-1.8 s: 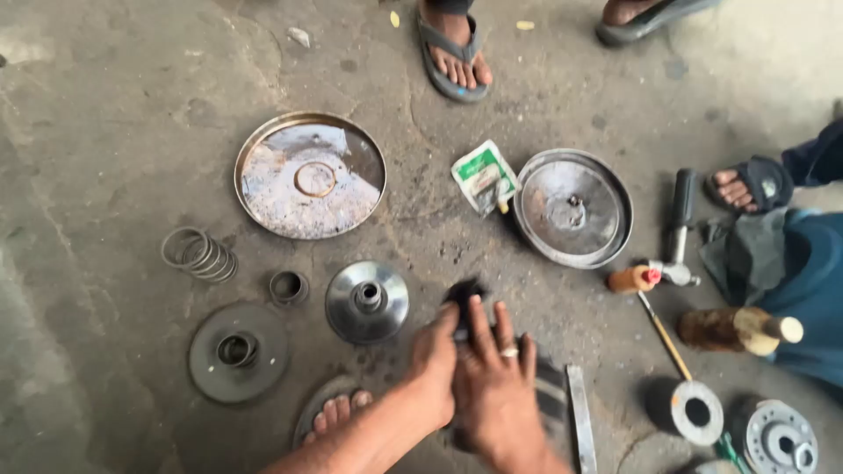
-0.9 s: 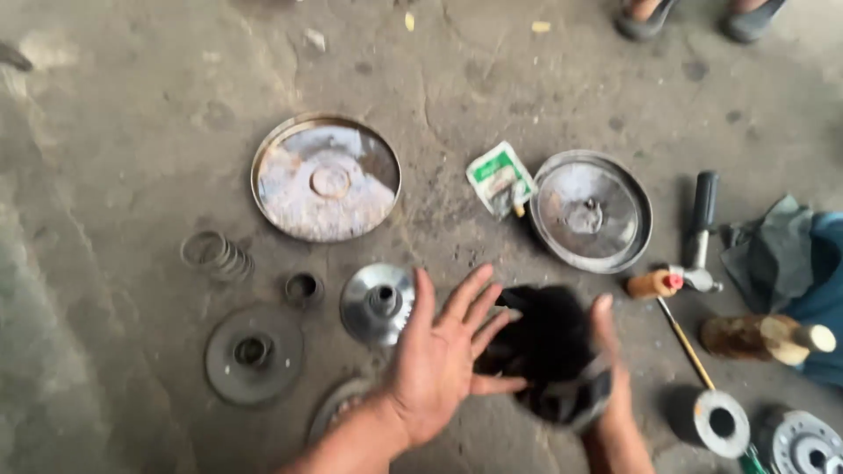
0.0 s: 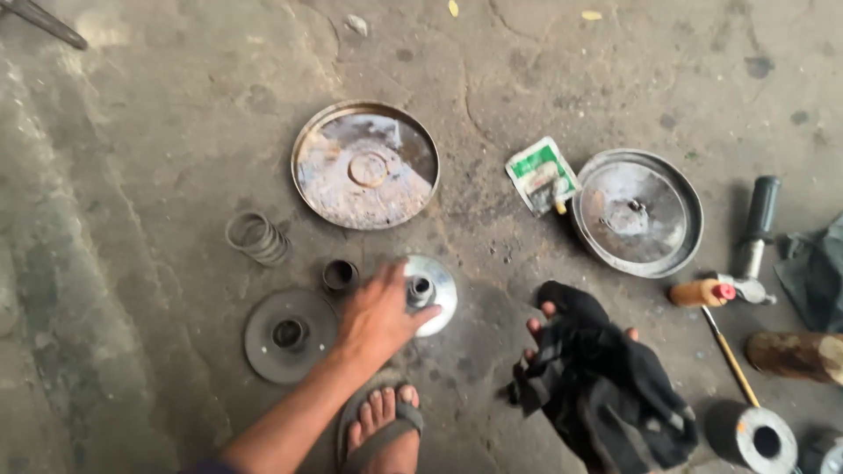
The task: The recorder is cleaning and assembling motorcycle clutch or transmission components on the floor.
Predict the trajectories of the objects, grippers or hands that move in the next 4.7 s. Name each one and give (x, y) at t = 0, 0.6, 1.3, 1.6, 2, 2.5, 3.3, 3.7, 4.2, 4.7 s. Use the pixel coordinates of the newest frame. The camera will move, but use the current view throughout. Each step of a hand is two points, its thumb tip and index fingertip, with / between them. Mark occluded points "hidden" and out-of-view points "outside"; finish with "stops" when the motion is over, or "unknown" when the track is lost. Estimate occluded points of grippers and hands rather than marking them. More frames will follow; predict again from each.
black striped rag: (599, 382) (441, 373) (690, 425) (748, 429) (591, 405) (568, 402) (568, 402) (568, 402) (568, 402) (563, 408)
shiny steel pulley half with shaft: (419, 295) (445, 327) (412, 312) (415, 302) (410, 308) stops
green and white grease pouch: (544, 175) (544, 175) (544, 175) (544, 175) (544, 175) (544, 175) (523, 175) (520, 177) (523, 242) (521, 282)
left hand: (434, 307)/(401, 256) (436, 305)/(417, 313) (400, 275)/(383, 290) (428, 289)/(414, 286) (426, 296)/(412, 289) (356, 250)/(341, 229) (332, 241)/(319, 229) (328, 239)/(315, 226) (518, 281)/(497, 226) (491, 275)/(493, 289)
right hand: (625, 315)/(603, 309) (522, 333)/(468, 322) (646, 350)/(595, 346) (735, 356)/(699, 355) (581, 410)/(594, 386) (568, 235)/(562, 214) (549, 225)/(553, 212) (554, 215)/(562, 205) (553, 254)/(560, 246) (574, 433)/(575, 372)

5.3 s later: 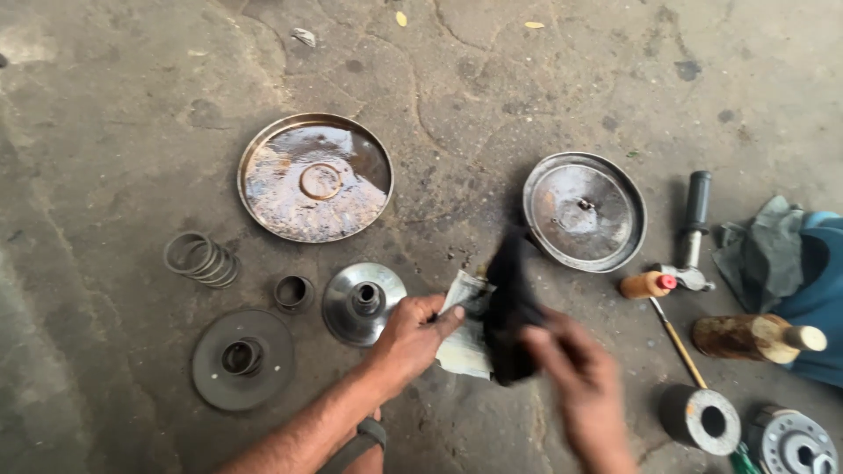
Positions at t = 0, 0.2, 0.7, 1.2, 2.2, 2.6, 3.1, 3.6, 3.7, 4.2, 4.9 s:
black striped rag: (514, 323) (504, 287) (615, 430) stops
green and white grease pouch: (465, 325) (467, 343) (483, 344) (481, 350) (469, 366) (463, 353) (465, 336) (472, 370) (470, 377) (464, 382) (460, 353)
left hand: (463, 309)/(468, 322) (465, 323)/(474, 334) (482, 329)/(487, 326) (483, 330)/(469, 336) (489, 345)/(465, 346) (473, 327)/(461, 333) (467, 313)/(461, 315) (477, 342)/(460, 349) (481, 352)/(455, 360) (485, 355)/(470, 356) (461, 325)/(442, 340)
right hand: (525, 336)/(526, 332) (498, 305)/(514, 298) (499, 340)/(505, 322) (492, 335)/(511, 290) (494, 355)/(504, 300) (547, 357)/(560, 311) (728, 425)/(734, 390) (485, 350)/(503, 291) (484, 360)/(505, 290) (480, 368)/(494, 303) (489, 371)/(504, 314)

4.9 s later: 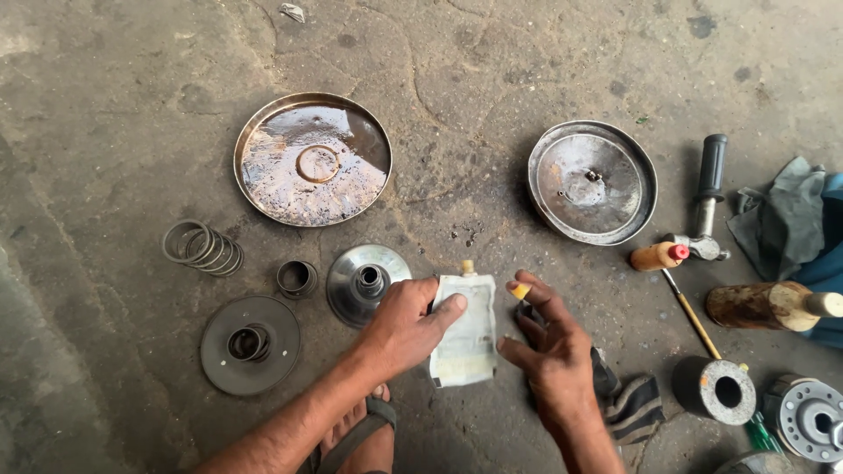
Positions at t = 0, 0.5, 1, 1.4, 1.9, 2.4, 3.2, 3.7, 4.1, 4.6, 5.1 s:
green and white grease pouch: (462, 329) (488, 375) (474, 376) stops
gray pulley disc with hollow hub: (250, 345) (250, 345) (250, 345) (242, 342) (398, 177) (510, 195) (508, 184) (508, 195) (501, 189) (501, 192) (508, 194)
left hand: (464, 302)/(445, 317) (486, 351)/(483, 350) outside/(248, 441) (256, 355)/(241, 324) (362, 176)/(390, 168) (467, 172)/(521, 186) (467, 152)/(509, 176) (482, 161)/(510, 190) (475, 159)/(505, 196) (469, 162)/(503, 191) (465, 171)/(499, 180)
right hand: (493, 346)/(508, 289) (538, 340)/(556, 290) (545, 312)/(582, 268) (513, 330)/(541, 281) (471, 267)/(546, 188) (474, 266)/(609, 187) (514, 323)/(537, 243) (513, 284)/(511, 211) (510, 289)/(509, 211) (489, 293)/(501, 230) (586, 197)/(588, 173)

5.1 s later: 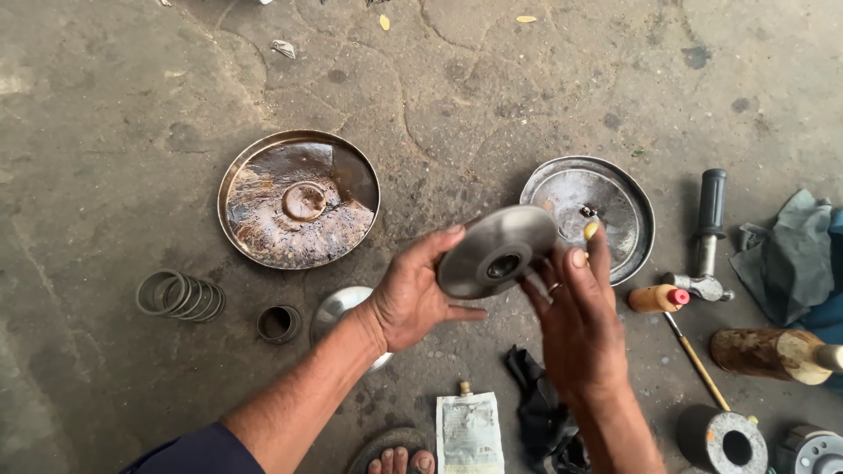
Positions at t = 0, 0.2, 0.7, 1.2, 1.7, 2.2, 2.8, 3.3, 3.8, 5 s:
gray pulley disc with hollow hub: (497, 253) (475, 251) (482, 258) (476, 253) (482, 259) (464, 265) (474, 266) (471, 268) (468, 266) (477, 282)
left hand: (450, 228)/(492, 227) (428, 221)/(479, 225) (425, 233)/(480, 238) (415, 231)/(474, 230) (427, 230)/(479, 228) (403, 229)/(461, 234) (414, 232)/(473, 242) (445, 233)/(478, 243) (444, 235)/(474, 245) (420, 244)/(474, 258)
right hand: (582, 257)/(586, 220) (515, 287)/(586, 204) (478, 344)/(489, 262) (475, 362)/(496, 286) (597, 251)/(588, 215) (496, 359)/(531, 271) (443, 374)/(470, 283) (461, 371)/(479, 279) (479, 362)/(487, 295) (460, 370)/(486, 285)

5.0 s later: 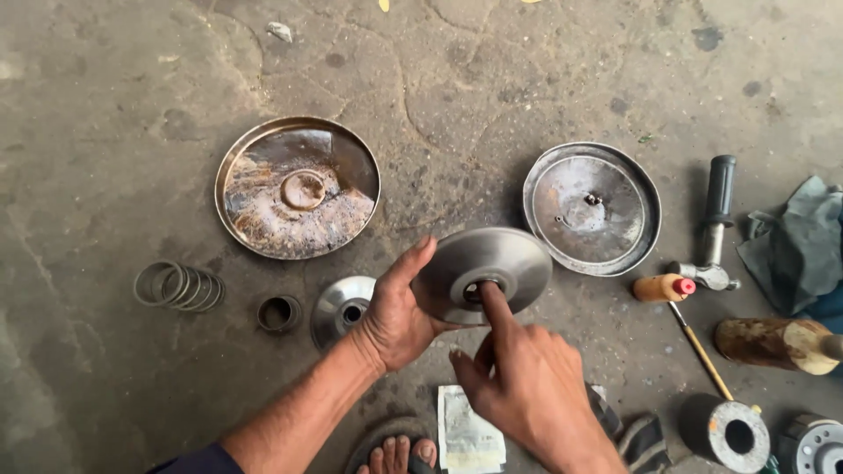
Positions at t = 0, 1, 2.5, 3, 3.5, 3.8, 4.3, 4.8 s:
gray pulley disc with hollow hub: (481, 276) (477, 257) (490, 271) (483, 252) (488, 258) (492, 264) (489, 256) (493, 269)
left hand: (422, 237)/(478, 251) (446, 230)/(476, 227) (477, 278)/(484, 238) (471, 253)/(477, 219) (473, 260)/(483, 222) (478, 265)/(485, 230) (474, 257)/(483, 226) (478, 269)/(488, 234)
right hand: (462, 365)/(490, 279) (479, 362)/(483, 263) (466, 353)/(473, 278) (502, 350)/(495, 254) (465, 354)/(468, 257) (513, 320)/(487, 276) (531, 345)/(513, 267) (494, 342)/(492, 281)

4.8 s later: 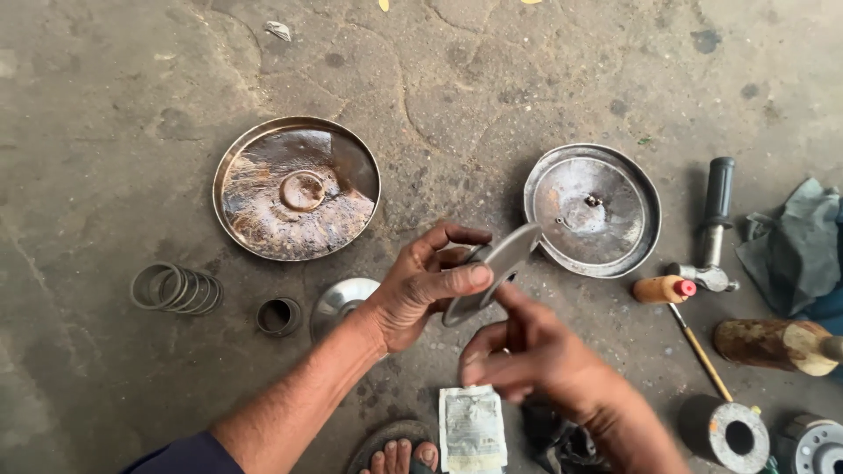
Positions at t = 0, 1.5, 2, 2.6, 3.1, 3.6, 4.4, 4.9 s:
gray pulley disc with hollow hub: (491, 274) (481, 265) (468, 251) (467, 254) (486, 272) (562, 223) (582, 209) (582, 209)
left hand: (477, 275)/(485, 237) (471, 279)/(477, 240) (446, 236)/(455, 226) (446, 239)/(453, 227) (500, 319)/(475, 228) (567, 265)/(595, 186) (453, 390)/(438, 367) (446, 410)/(433, 388)
right hand: (489, 346)/(488, 284) (521, 354)/(504, 281) (485, 371)/(485, 261) (494, 384)/(495, 271) (556, 334)/(597, 276) (701, 367)/(768, 347) (505, 408)/(514, 340) (480, 424)/(482, 342)

